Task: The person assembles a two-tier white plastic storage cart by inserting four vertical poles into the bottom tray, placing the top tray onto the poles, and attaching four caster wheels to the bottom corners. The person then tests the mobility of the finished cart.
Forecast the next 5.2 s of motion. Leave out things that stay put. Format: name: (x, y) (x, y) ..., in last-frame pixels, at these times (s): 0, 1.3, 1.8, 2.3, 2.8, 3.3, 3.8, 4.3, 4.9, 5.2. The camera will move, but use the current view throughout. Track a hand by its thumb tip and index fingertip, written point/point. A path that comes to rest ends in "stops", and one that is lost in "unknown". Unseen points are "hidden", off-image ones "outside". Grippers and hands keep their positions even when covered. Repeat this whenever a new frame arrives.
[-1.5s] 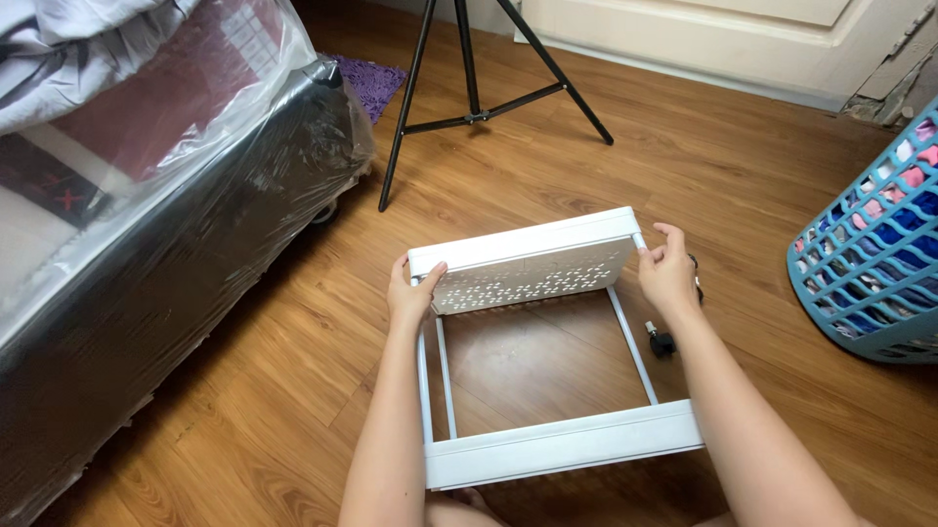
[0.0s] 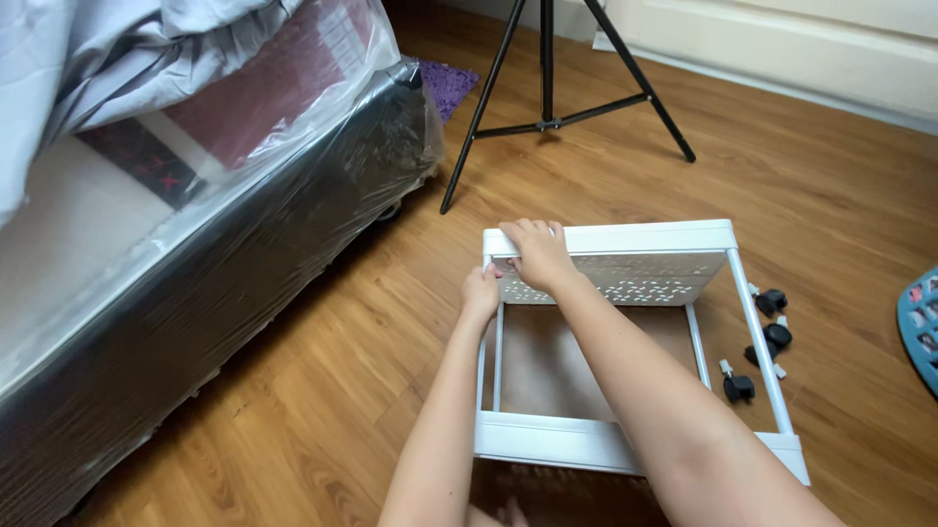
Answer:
white two-tier plastic cart: (623, 348) (646, 284) (645, 279) (646, 281) (650, 287) (650, 279) (652, 288) (655, 293) (619, 286) (607, 287)
left hand: (490, 262)/(497, 275) (517, 199)/(516, 210) (517, 200)/(518, 211) (513, 198)/(525, 218) (515, 199)/(528, 217) (508, 195)/(511, 203) (510, 194)/(510, 205) (513, 196)/(508, 201) (569, 189)/(539, 167) (685, 235)/(682, 177)
right hand: (517, 258)/(503, 225) (524, 200)/(526, 166) (522, 201)/(522, 167) (520, 207)/(533, 173) (523, 205)/(536, 176) (526, 211)/(539, 157) (528, 199)/(534, 168) (529, 203)/(535, 172) (688, 231)/(716, 193) (742, 249)/(739, 250)

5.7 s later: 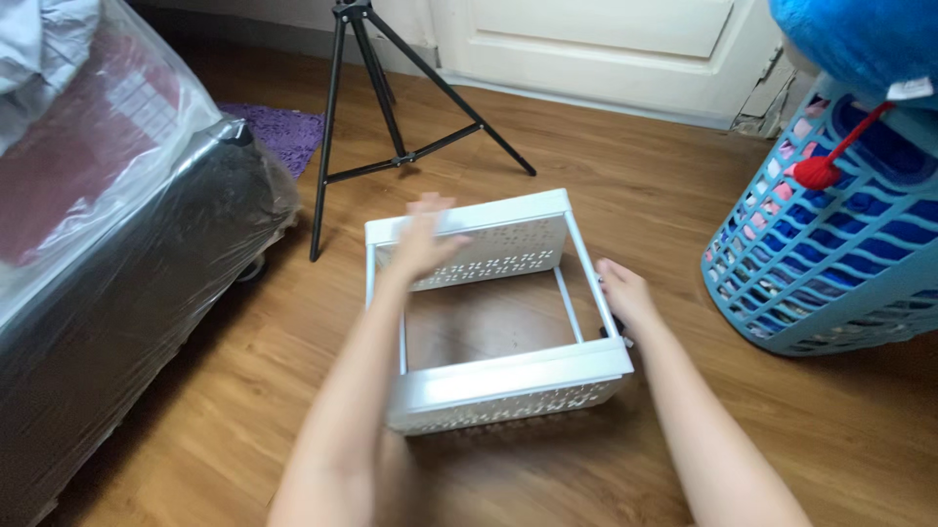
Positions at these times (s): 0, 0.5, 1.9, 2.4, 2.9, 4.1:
white two-tier plastic cart: (491, 310) (500, 316) (476, 278) (480, 272) (476, 284) (490, 277)
left hand: (462, 242)/(445, 201) (406, 284)/(365, 243) (332, 324)/(365, 349) (347, 331)/(376, 354) (377, 343)/(392, 357) (405, 390)/(397, 368)
right hand: (600, 264)/(597, 262) (602, 413)/(612, 378) (610, 266)/(612, 250) (584, 240)/(642, 190) (371, 317)/(386, 255) (366, 312)/(379, 251)

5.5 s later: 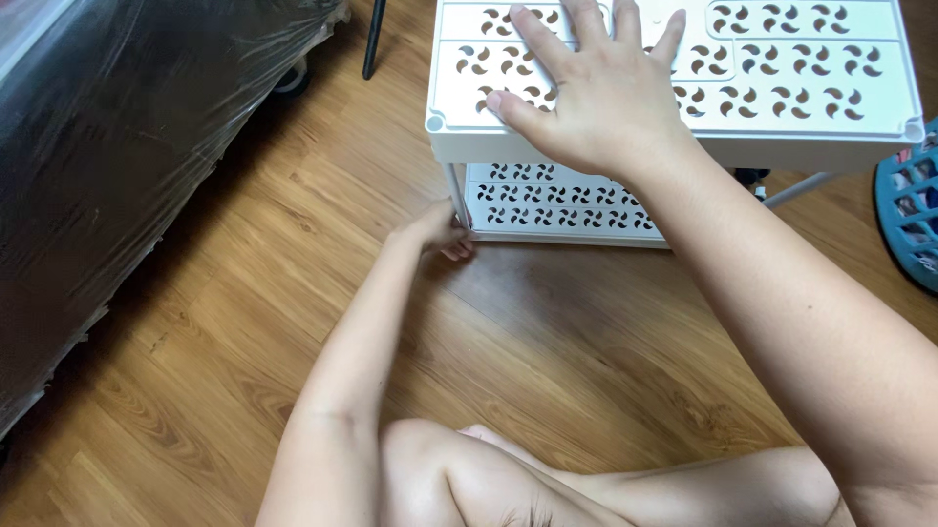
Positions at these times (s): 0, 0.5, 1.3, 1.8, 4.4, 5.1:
white two-tier plastic cart: (645, 105) (644, 109) (657, 72) (653, 91) (640, 122) (642, 115)
left hand: (468, 233)/(477, 219) (453, 243)/(483, 210) (415, 116)/(434, 102) (584, 26)/outside (568, 25)/outside (548, 49)/outside
right hand: (497, 104)/(522, 16) (496, 104)/(519, 16) (502, 89)/outside outside outside (760, 55)/outside

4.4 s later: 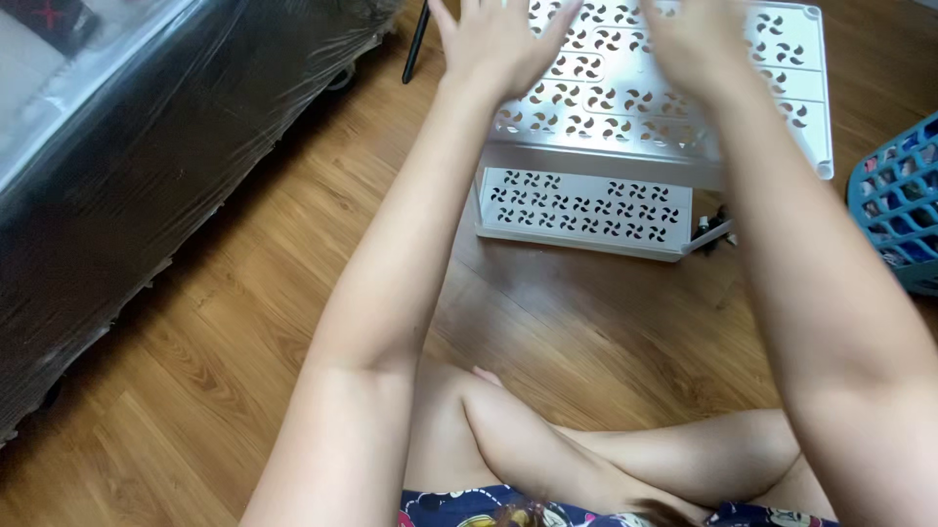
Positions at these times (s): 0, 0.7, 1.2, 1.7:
left hand: (562, 44)/outside (547, 62)/(499, 9) (538, 84)/(487, 25) (542, 77)/(489, 19)
right hand: outside (724, 71)/(839, 7) (762, 159)/(771, 143) (831, 154)/(884, 158)

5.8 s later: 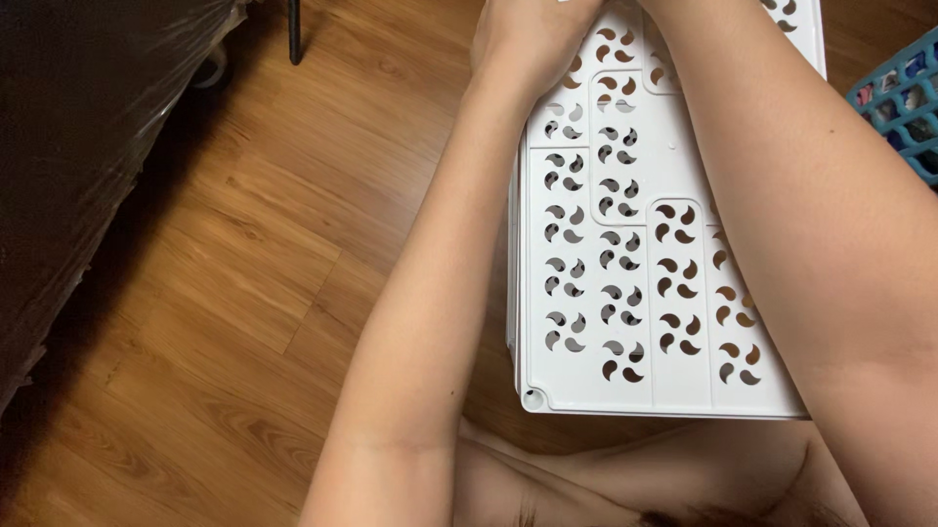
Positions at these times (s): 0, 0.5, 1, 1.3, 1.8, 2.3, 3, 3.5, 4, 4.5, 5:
white two-tier plastic cart: (667, 198) (684, 192) (688, 179) (641, 217) (600, 213) (586, 197) (601, 173) (596, 172) (594, 173) (597, 183) (632, 161)
black caster wheel: hidden hidden hidden hidden (708, 209) (750, 149) outside outside outside outside outside
left hand: outside/(569, 8) outside outside (592, 0)/outside (756, 19)/outside (758, 4)/outside (759, 5)/outside (749, 12)/outside (755, 3)/outside (764, 29)/outside (781, 18)/outside

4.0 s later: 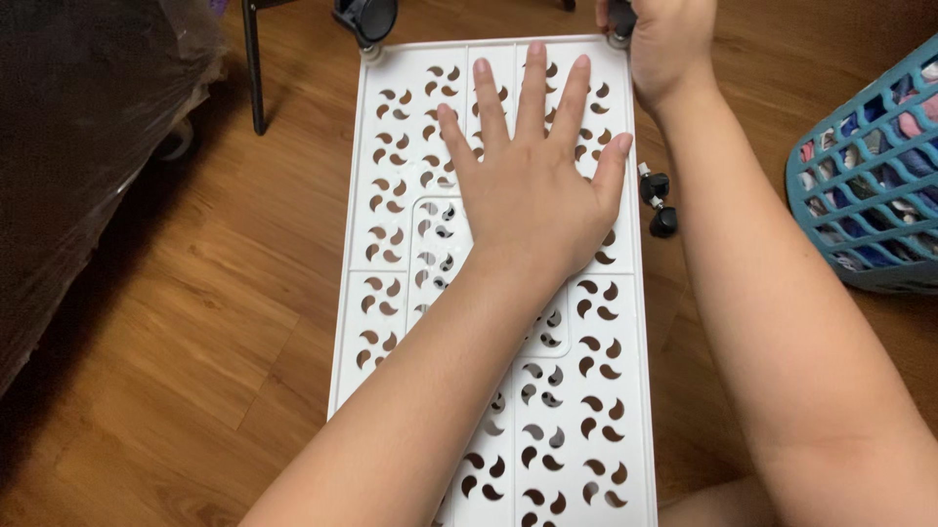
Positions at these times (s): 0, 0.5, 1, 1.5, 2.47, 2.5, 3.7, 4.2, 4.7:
white two-tier plastic cart: (495, 285) (494, 299) (518, 285) (507, 229) (493, 205) (494, 203) (473, 237) (466, 231) (467, 228)
black caster wheel: (415, 68) (220, 94) stops
black caster wheel: (664, 222) (664, 222) (670, 224) (740, 216) (697, 310) (696, 302) (683, 68) (679, 54) (674, 37)
left hand: (612, 147)/(574, 68) (623, 169)/(587, 90) (637, 158)/(601, 78) (621, 93)/(580, 35) (587, 257)/(564, 128) (588, 256)/(564, 127) (622, 119)/(571, 72) (612, 118)/(562, 72) (624, 118)/(575, 85)

